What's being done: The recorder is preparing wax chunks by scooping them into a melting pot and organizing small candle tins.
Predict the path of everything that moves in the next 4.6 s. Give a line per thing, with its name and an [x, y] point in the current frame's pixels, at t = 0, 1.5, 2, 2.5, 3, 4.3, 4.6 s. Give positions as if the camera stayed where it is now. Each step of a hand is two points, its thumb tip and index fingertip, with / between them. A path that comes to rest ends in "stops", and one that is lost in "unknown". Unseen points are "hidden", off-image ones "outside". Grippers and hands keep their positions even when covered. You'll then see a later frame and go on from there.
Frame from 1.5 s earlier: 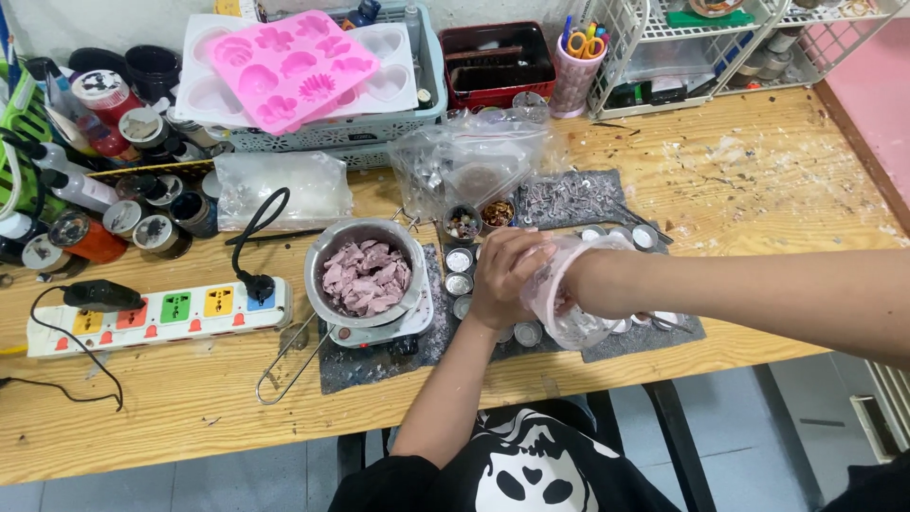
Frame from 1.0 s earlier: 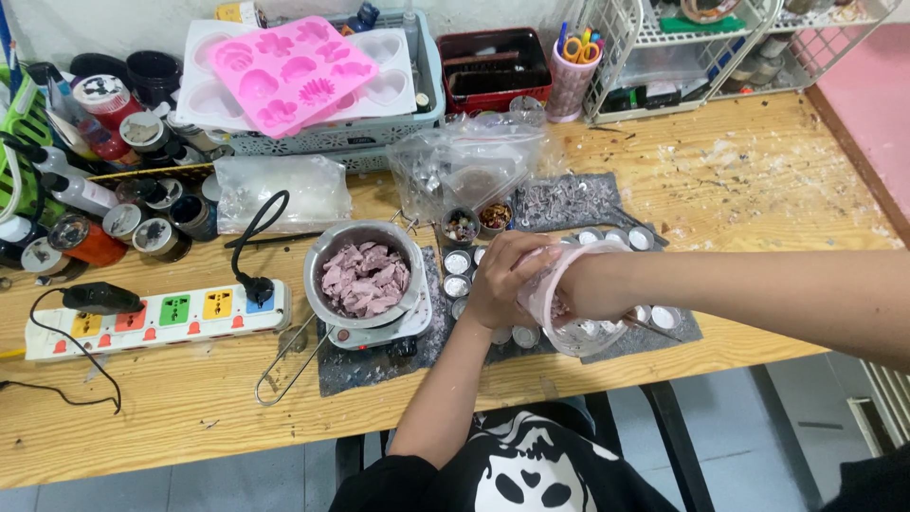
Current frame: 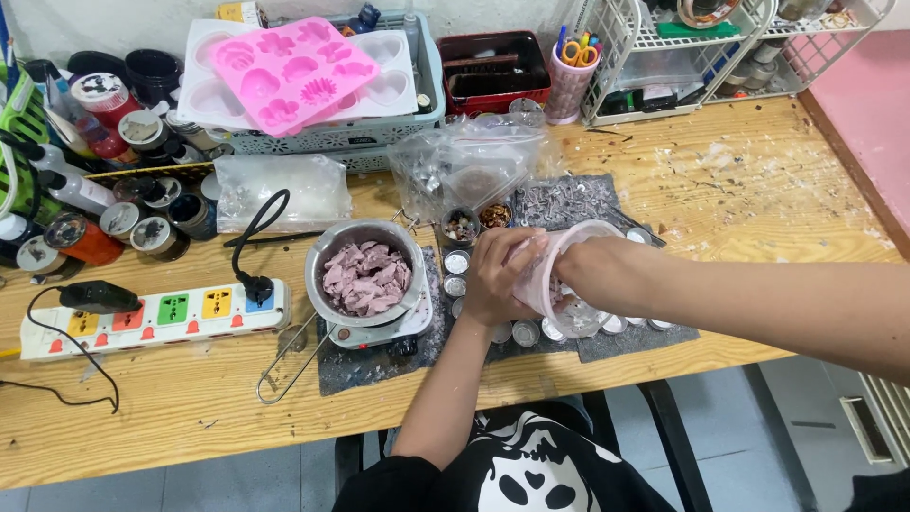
metal spoon: hidden [367, 233] [385, 231] [368, 231] [366, 236] [540, 240] [533, 240]
left hand: [571, 297]/[541, 242] [549, 257]/[512, 214] [545, 257]/[505, 213] [549, 253]/[499, 209] [551, 255]/[506, 211] [552, 269]/[510, 244] [552, 269]/[505, 241]
right hand: [574, 297]/[572, 284] [387, 252]/[390, 222] [390, 244]/[407, 239] [389, 251]/[386, 247] [378, 263]/[379, 248] [573, 263]/[581, 248] [567, 270]/[565, 254]

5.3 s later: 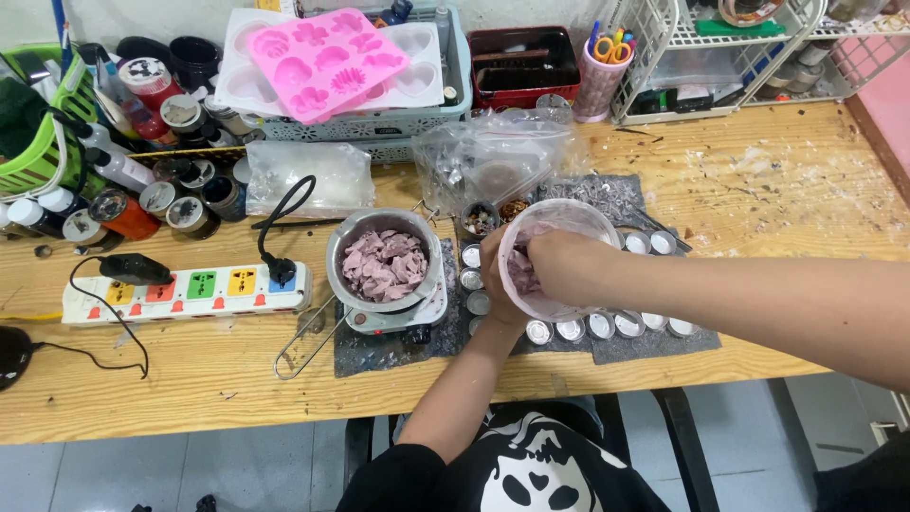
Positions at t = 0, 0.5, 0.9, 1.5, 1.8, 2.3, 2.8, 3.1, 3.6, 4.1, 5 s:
metal spoon: hidden hidden [618, 256] [503, 223] [437, 203] [503, 229] [561, 252] [549, 252] hidden hidden hidden
left hand: [554, 263]/[516, 239] [545, 257]/[524, 236] [573, 266]/[512, 214] [566, 259]/[518, 219] [569, 264]/[505, 208] [579, 273]/[526, 233] [569, 276]/[531, 250] [540, 254]/[521, 242] [560, 270]/[539, 250] [574, 280]/[543, 231] [563, 266]/[529, 223]
right hand: [545, 282]/[544, 270] [543, 289]/[556, 289] [555, 257]/[574, 279] [417, 238]/[416, 221] [465, 211]/[474, 201] [599, 262]/[610, 253] [592, 274]/[593, 263] [581, 279]/[584, 264] [547, 304]/[549, 290] [561, 298]/[561, 293] [414, 241]/[412, 223]

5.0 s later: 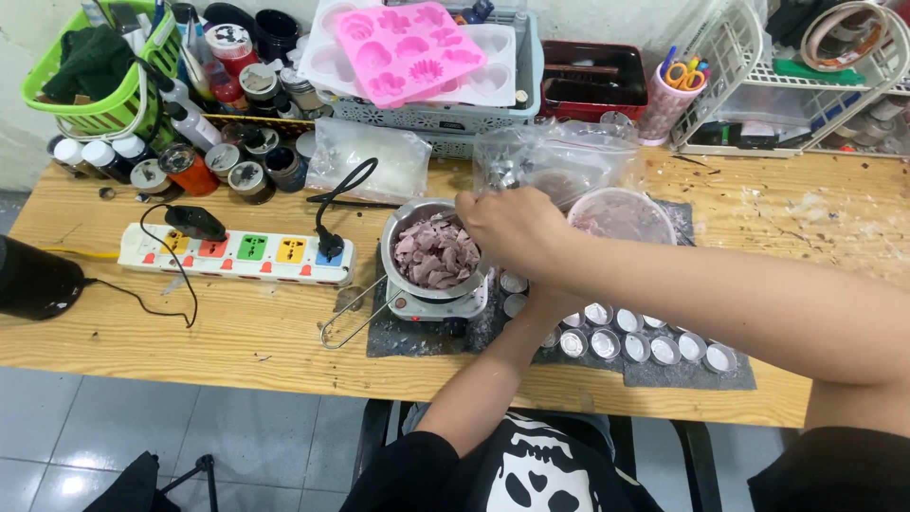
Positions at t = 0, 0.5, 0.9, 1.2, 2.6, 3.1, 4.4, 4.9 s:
metal spoon: hidden [628, 253] hidden hidden [646, 244] [450, 226] hidden hidden
left hand: [616, 283]/[590, 235] [632, 288]/[591, 230] [630, 288]/[611, 249] [626, 288]/[611, 251] [624, 267]/[564, 214] [617, 269]/[560, 210] [614, 278]/[608, 260] [614, 282]/[606, 262]
right hand: [483, 230]/[484, 212] [672, 279]/[676, 267] [625, 293]/[651, 267] [625, 299]/[638, 283] [588, 221]/[633, 241] [482, 232]/[484, 220] [614, 314]/[621, 308] [592, 322]/[591, 318]

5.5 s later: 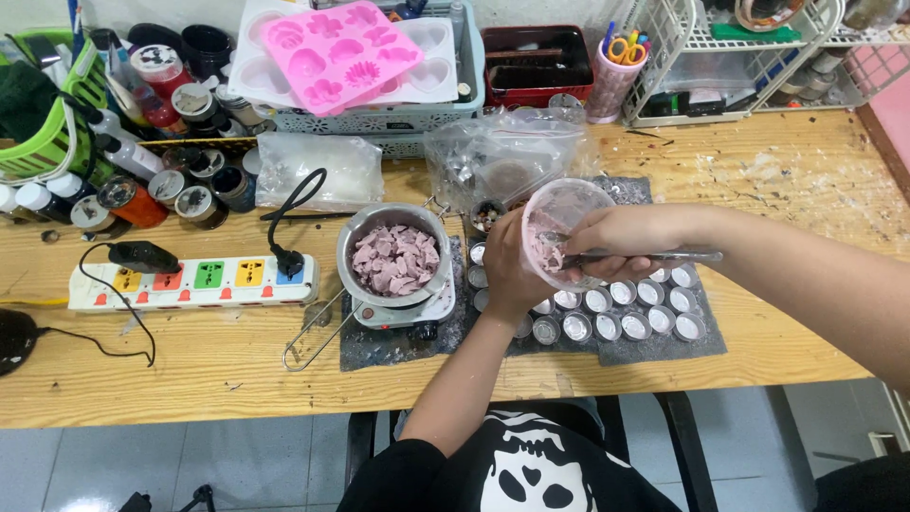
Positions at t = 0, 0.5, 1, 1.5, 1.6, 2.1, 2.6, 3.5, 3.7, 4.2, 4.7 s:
metal spoon: [619, 256] [596, 220] [415, 227] [397, 233] [401, 235] hidden hidden hidden hidden hidden hidden
left hand: [591, 271]/[528, 210] [570, 234]/[522, 201] [576, 256]/[537, 212] [577, 262]/[532, 213] [577, 263]/[531, 213] [578, 264]/[519, 220] [578, 268]/[531, 237] [559, 264]/[526, 241] [566, 265]/[530, 240] [578, 280]/[546, 244] [574, 275]/[552, 245]
right hand: [566, 249]/[579, 280] [542, 208]/[586, 228] [447, 232]/[440, 219] [441, 235]/[426, 217] [443, 236]/[426, 216] [572, 216]/[576, 207] [582, 255]/[594, 243] [571, 282]/[580, 268] [571, 296]/[577, 271] [570, 299]/[571, 278] [567, 303]/[572, 285]

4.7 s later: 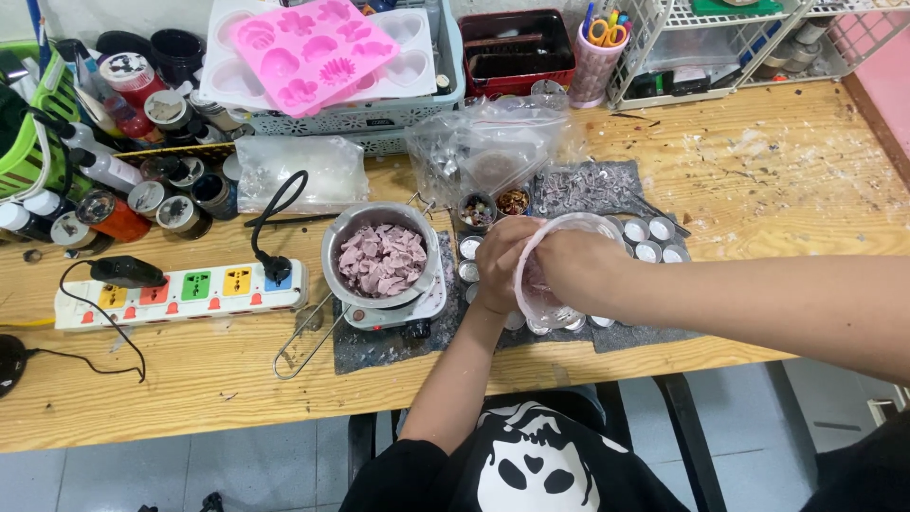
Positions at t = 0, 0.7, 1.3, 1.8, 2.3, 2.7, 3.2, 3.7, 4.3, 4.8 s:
metal spoon: hidden hidden hidden [639, 228] [565, 198] [563, 209] [559, 225] hidden hidden [557, 218]
left hand: [559, 264]/[534, 236] [549, 250]/[529, 233] [584, 278]/[549, 227] [583, 265]/[533, 199] [573, 256]/[527, 215] [566, 253]/[530, 210] [574, 263]/[518, 221] [554, 259]/[535, 244] [571, 272]/[535, 235] [567, 246]/[510, 209]
right hand: [556, 293]/[560, 274] [548, 283]/[549, 274] [562, 284]/[560, 275] [577, 231]/[592, 248] [505, 198]/[530, 219] [417, 227]/[409, 209] [579, 237]/[588, 227] [593, 272]/[596, 268] [561, 276]/[572, 288] [523, 213]/[542, 235]

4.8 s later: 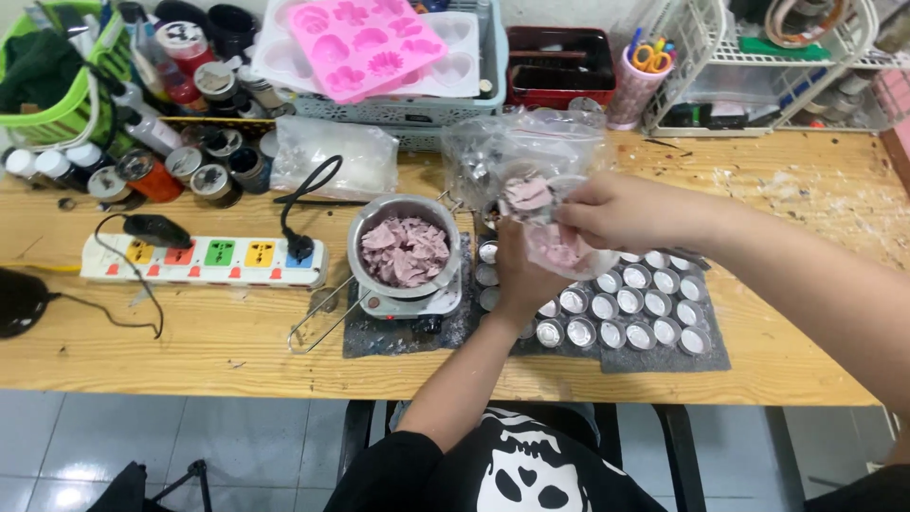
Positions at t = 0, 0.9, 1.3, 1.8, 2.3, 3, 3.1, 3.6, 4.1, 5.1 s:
metal spoon: [590, 226] [586, 249] [594, 252] [604, 256] [614, 261] [427, 206] [424, 204] [581, 202] hidden hidden
left hand: [593, 257]/[543, 212] [594, 278]/[555, 238] [577, 271]/[570, 256] [588, 268]/[580, 248] [581, 248]/[527, 202] [576, 258]/[548, 220] [578, 259]/[550, 220] [585, 265]/[549, 221] [568, 259]/[544, 245] [600, 280]/[587, 249]
right hand: [558, 216]/[573, 241] [625, 267]/[633, 264] [603, 294]/[609, 293] [572, 298]/[581, 291] [567, 247]/[582, 278] [455, 209]/[459, 199] [458, 207]/[455, 189] [577, 210]/[590, 228] [577, 280]/[573, 269] [593, 304]/[602, 289]

